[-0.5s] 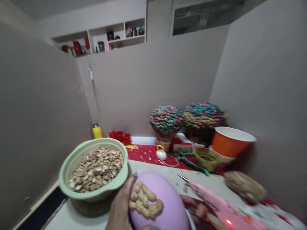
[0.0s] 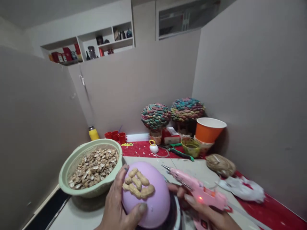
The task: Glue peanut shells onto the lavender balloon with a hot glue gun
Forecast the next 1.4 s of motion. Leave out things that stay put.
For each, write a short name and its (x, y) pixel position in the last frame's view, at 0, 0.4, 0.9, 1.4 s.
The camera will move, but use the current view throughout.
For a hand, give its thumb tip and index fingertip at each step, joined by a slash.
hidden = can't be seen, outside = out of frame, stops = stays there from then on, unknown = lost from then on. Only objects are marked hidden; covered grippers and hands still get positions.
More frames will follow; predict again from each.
pink hot glue gun: (199, 191) (197, 187) (204, 189) (206, 197)
left hand: (138, 203)/(124, 168) (143, 204)/(128, 169) (140, 203)/(128, 169) (146, 212)/(128, 168)
right hand: (185, 195)/(174, 193) (186, 190)/(179, 195) (191, 190)/(182, 192) (191, 198)/(180, 197)

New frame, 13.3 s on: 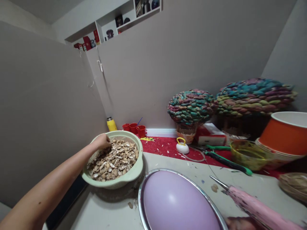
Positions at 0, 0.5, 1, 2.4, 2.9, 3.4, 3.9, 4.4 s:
peanut shell: hidden (109, 136) (126, 141) hidden outside outside outside outside
left hand: (114, 140)/(113, 139) (113, 138)/(113, 137) (130, 145)/(128, 142) unknown

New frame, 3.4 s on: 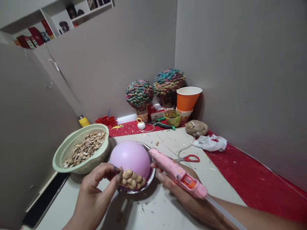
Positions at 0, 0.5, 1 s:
peanut shell: (120, 171) (122, 173) (113, 173)
left hand: (118, 175)/(119, 173) (119, 177)/(121, 172) (114, 179)/(112, 167)

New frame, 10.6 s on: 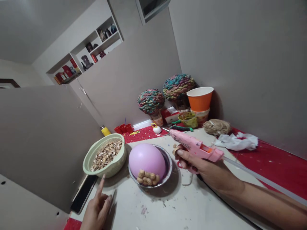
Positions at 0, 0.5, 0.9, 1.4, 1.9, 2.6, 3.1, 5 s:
pink hot glue gun: (197, 147) (192, 156) (190, 168) (193, 160) (195, 152) (194, 158) (186, 169) (195, 182)
peanut shell: (177, 149) (173, 160) (171, 177) (168, 173) (187, 211) (157, 171) (163, 176) (149, 162)
left hand: (111, 196)/(103, 178) (129, 197)/(131, 195) (170, 181)/(162, 176) (164, 171)/(166, 168) (186, 212)/(194, 214) (157, 173)/(157, 171) (161, 177)/(161, 173) (147, 168)/(142, 159)
right hand: (175, 149)/(176, 155) (171, 159)/(165, 155) (170, 177)/(158, 167) unknown

